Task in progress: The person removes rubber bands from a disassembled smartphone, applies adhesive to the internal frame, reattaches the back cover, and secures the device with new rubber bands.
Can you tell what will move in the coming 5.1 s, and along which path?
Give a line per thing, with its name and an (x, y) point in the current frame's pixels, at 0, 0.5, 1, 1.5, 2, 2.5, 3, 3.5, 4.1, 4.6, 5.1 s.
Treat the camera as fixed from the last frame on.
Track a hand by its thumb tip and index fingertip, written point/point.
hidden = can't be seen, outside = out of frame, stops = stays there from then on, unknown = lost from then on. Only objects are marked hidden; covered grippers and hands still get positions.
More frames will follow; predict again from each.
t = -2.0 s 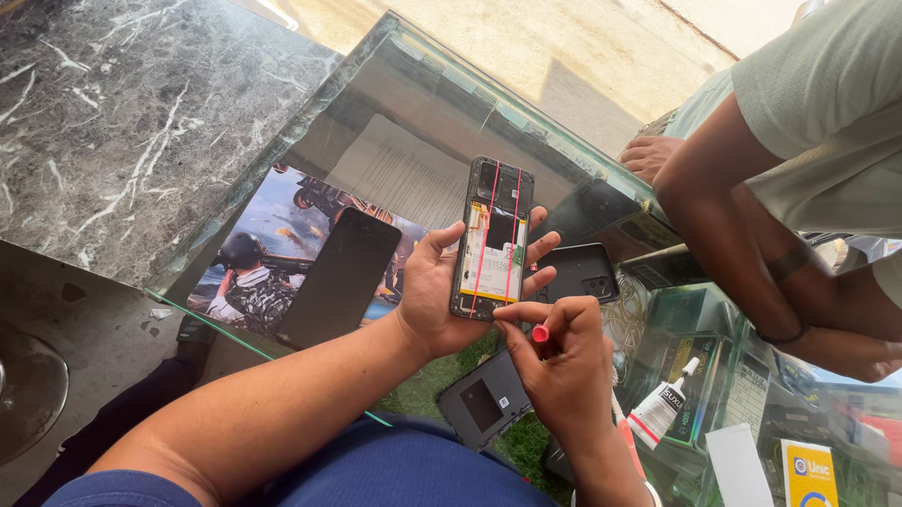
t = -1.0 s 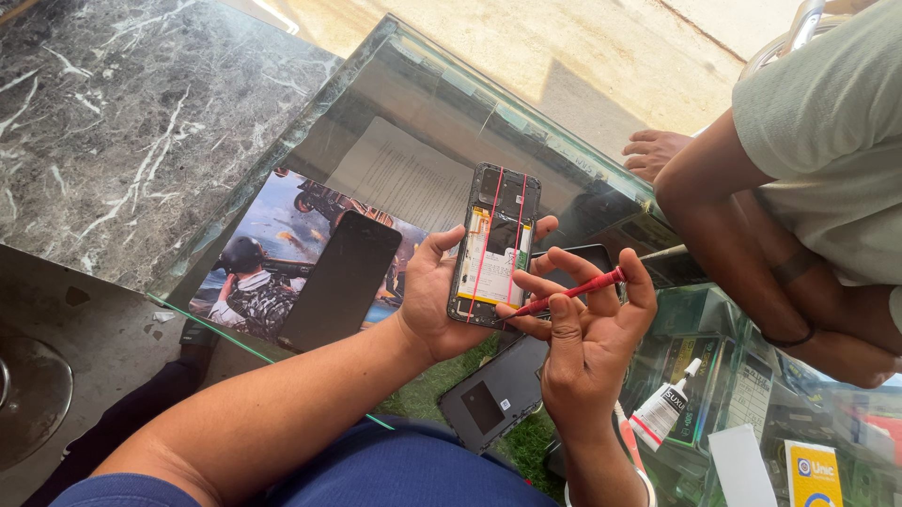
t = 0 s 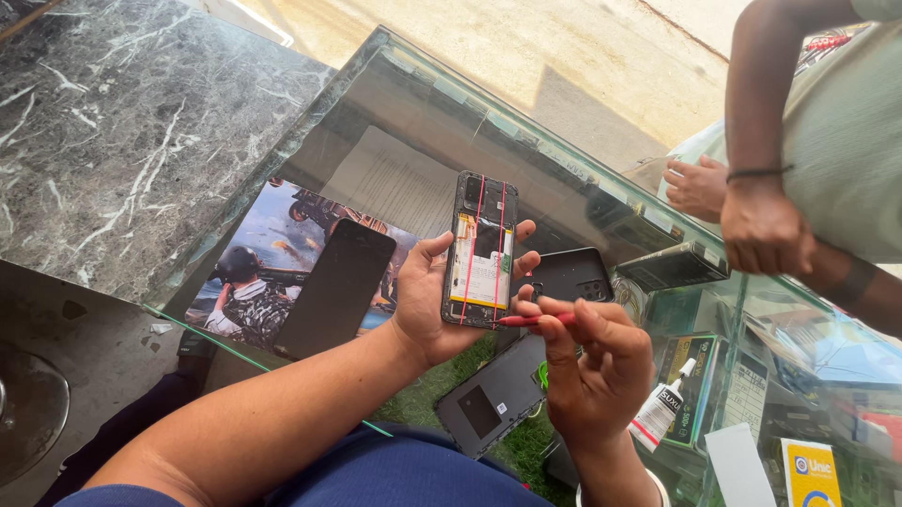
red screwdriver: (540, 321) (538, 326) (599, 289) (586, 286) (570, 319) (554, 330) (599, 295) (584, 296) (564, 322) (562, 318) (617, 295)
right hand: (547, 321)/(581, 302) (540, 322)/(576, 315) (567, 296)/(578, 252) (557, 303)/(601, 267) (526, 322)/(584, 306) (529, 321)/(568, 318) (598, 303)/(669, 261) (566, 306)/(636, 258) (578, 308)/(635, 304) (573, 310)/(611, 306) (635, 269)/(634, 241)

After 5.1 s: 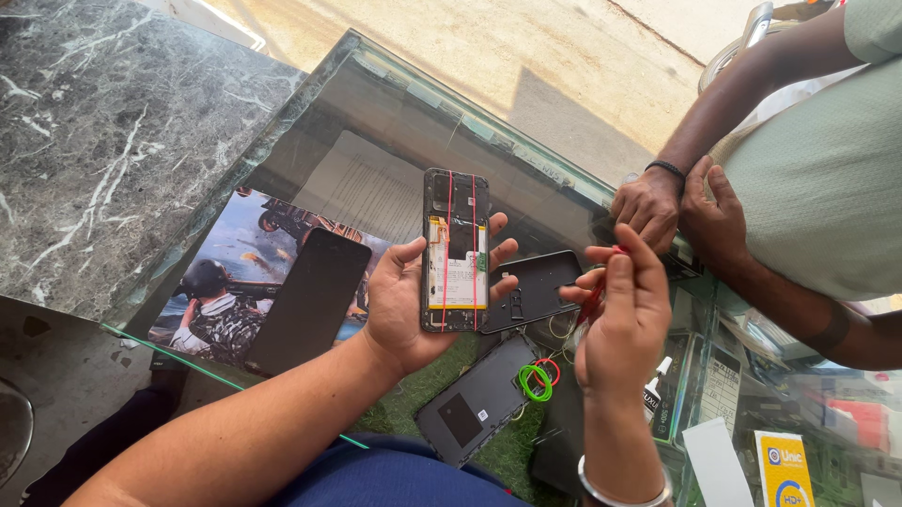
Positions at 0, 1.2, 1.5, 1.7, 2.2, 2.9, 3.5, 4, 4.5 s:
disassembled smartphone: (455, 251) (479, 316) (482, 320) (482, 320) (481, 328) stops
red screwdriver: (595, 297) (609, 288) (605, 288) (604, 289) (581, 273) (571, 260) (595, 237) (589, 236) (585, 236)
pink rubber band: (475, 253) (499, 321) (503, 325) (503, 325) (502, 338) stops
pink rubber band: (447, 251) (468, 312) (470, 316) (472, 315) (477, 324) stops
left hand: (421, 238)/(480, 205) (455, 248)/(530, 258) (460, 255)/(536, 264) (460, 256)/(536, 264) (469, 266)/(540, 282) (473, 267)/(533, 279) (469, 262)/(536, 259) stops
right hand: (612, 271)/(610, 243) (560, 270)/(628, 261) (559, 270)/(618, 263) (556, 269)/(619, 263) (533, 265)/(591, 251) (530, 259)/(565, 240) (597, 234)/(672, 199) (587, 233)/(653, 202) (584, 234)/(648, 202)

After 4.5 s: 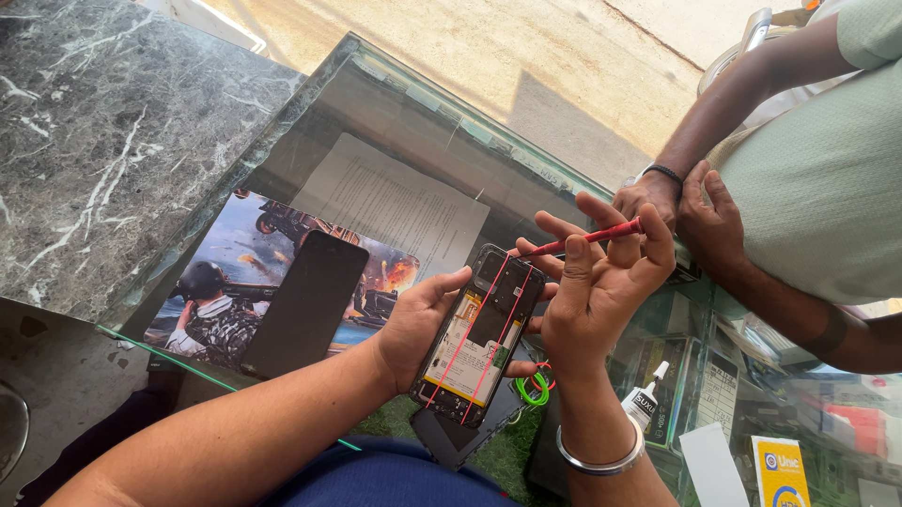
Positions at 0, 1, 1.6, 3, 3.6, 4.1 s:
disassembled smartphone: (476, 337) (473, 327) (474, 323) (455, 296) (468, 308) (472, 312)
red screwdriver: (582, 241) (561, 226) (558, 227) (567, 280) (594, 276) (571, 288)
pink rubber band: (498, 342) (494, 333) (495, 329) (476, 299) (489, 311) (493, 316)
pink rubber band: (468, 330) (467, 322) (467, 318) (444, 293) (457, 304) (461, 308)
left hand: (467, 266)/(534, 267) (461, 259)/(518, 245) (463, 255)/(519, 239) (422, 237)/(475, 198) (441, 248)/(498, 212) (446, 252)/(507, 219)
right hand: (581, 239)/(645, 207) (545, 248)/(597, 221) (575, 231)/(627, 198) (525, 295)/(548, 254) (546, 276)/(591, 246) (526, 290)/(580, 267)

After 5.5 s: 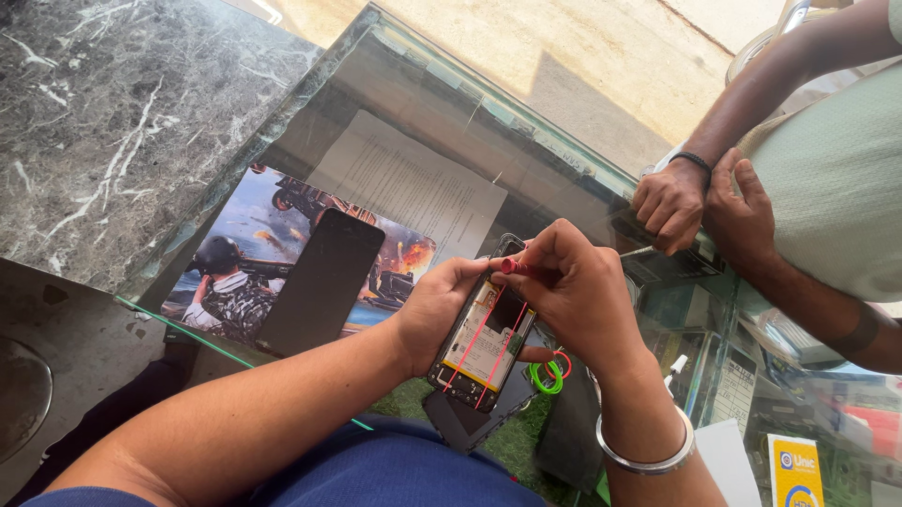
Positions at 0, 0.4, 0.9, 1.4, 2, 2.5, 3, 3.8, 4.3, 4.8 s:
disassembled smartphone: (488, 327) (487, 328) (489, 329) (489, 329) (488, 322) (491, 321) (498, 328) (469, 281) (427, 258) (402, 338)
red screwdriver: (527, 270) (533, 251) (557, 245) (548, 246) (536, 267) (542, 266) (543, 292) (634, 380) stops
pink rubber band: (505, 345) (506, 349) (510, 340) (510, 341) (511, 331) (513, 327) (518, 336) (488, 286) (448, 254) (420, 329)
pink rubber band: (476, 332) (477, 333) (480, 326) (480, 325) (481, 318) (484, 316) (491, 322) (455, 277) (411, 259) (385, 343)
left hand: (491, 263)/(543, 263) (488, 262)/(548, 255) (482, 260)/(534, 275) (481, 261)/(532, 275) (481, 259)/(539, 246) (484, 262)/(537, 254) (492, 267)/(544, 257) (444, 224)/(516, 209) (370, 206)/(452, 182) (337, 296)/(420, 258)
right hand: (505, 273)/(532, 265) (516, 265)/(535, 238) (551, 254)/(619, 198) (537, 260)/(592, 203) (538, 262)/(579, 233) (545, 256)/(579, 231) (557, 276)/(595, 264) (580, 368)/(593, 355) outside outside

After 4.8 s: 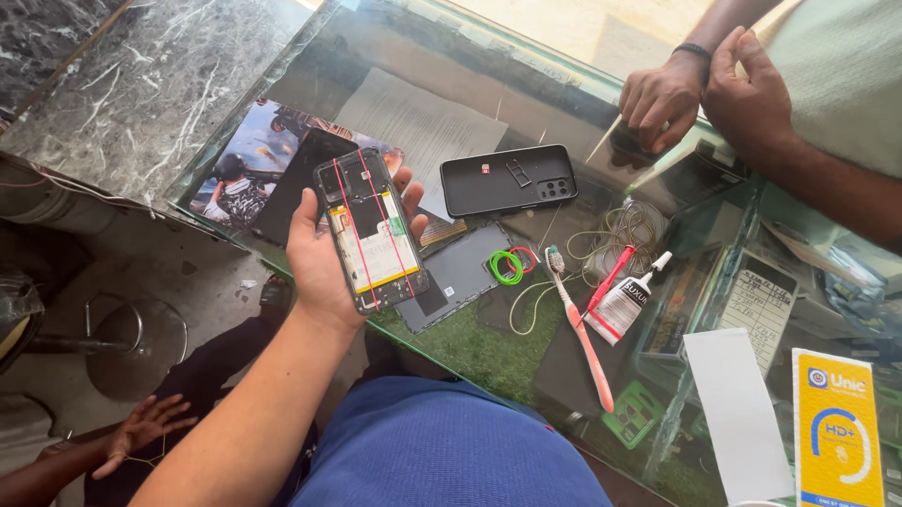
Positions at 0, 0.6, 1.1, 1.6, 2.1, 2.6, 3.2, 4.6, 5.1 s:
disassembled smartphone: (371, 231) (373, 240) (403, 217) (410, 204) (412, 211) (432, 247) (411, 208) (425, 216) (436, 257)
pink rubber band: (388, 224) (381, 229) (408, 204) (420, 185) (426, 198) (469, 190) (478, 211) (492, 221) (492, 221)
pink rubber band: (355, 234) (357, 233) (389, 209) (401, 195) (401, 199) (418, 230) (396, 199) (403, 186) (413, 179)
left hand: (308, 187)/(383, 159) (339, 196)/(403, 183) (363, 178)/(437, 187) (418, 245)/(429, 168) (420, 245)/(433, 177) (415, 268)/(464, 233) (386, 239)/(446, 175) (412, 214)/(470, 212) (411, 235)/(469, 232)
right hand: outside/(666, 480) (493, 272)/(498, 249) (441, 276)/(448, 260) (437, 253)/(450, 239) (441, 264)/(461, 248) (486, 232)/(518, 218) (493, 232)/(498, 213) (404, 234)/(427, 212) (434, 195)/(470, 165)

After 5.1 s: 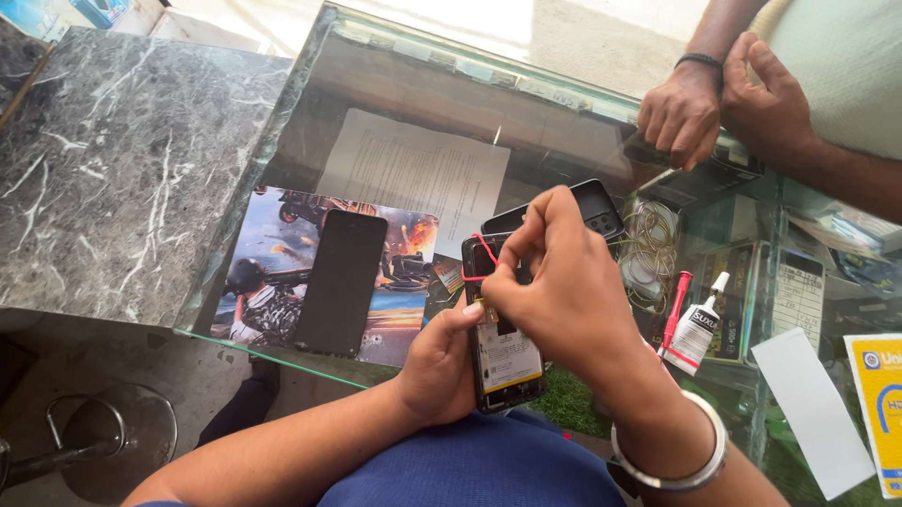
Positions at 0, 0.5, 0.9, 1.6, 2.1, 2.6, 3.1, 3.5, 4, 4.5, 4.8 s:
disassembled smartphone: (502, 325) (503, 318) (498, 313) (507, 333) (508, 338) (514, 345) (501, 332) (482, 292) (464, 292) (473, 309) (429, 294)
pink rubber band: (482, 263) (583, 286) (571, 314) (580, 309) (588, 305) stops
white and black adhesive tube: (695, 332) (695, 332) (695, 332) (695, 332) (695, 332) (695, 332) (695, 332) (695, 332) (695, 332) (685, 326) (724, 315)
left hand: (475, 310)/(525, 288) (478, 295)/(534, 268) (476, 290)/(527, 263) (499, 309)/(535, 277) (511, 307)/(548, 277) (526, 318)/(559, 293) (508, 298)/(545, 268) (470, 258)/(498, 238) (446, 260)/(488, 231) (456, 284)/(488, 242) (408, 270)/(440, 229)
right hand: (498, 270)/(534, 234) (579, 281)/(574, 271) (577, 332)/(562, 302) (558, 248)/(548, 251) (537, 261)/(525, 241) (511, 263)/(548, 265) (563, 251)/(551, 248) (527, 298)/(555, 228) (535, 371)/(545, 309) (692, 281)/(718, 269) (711, 274)/(701, 256)

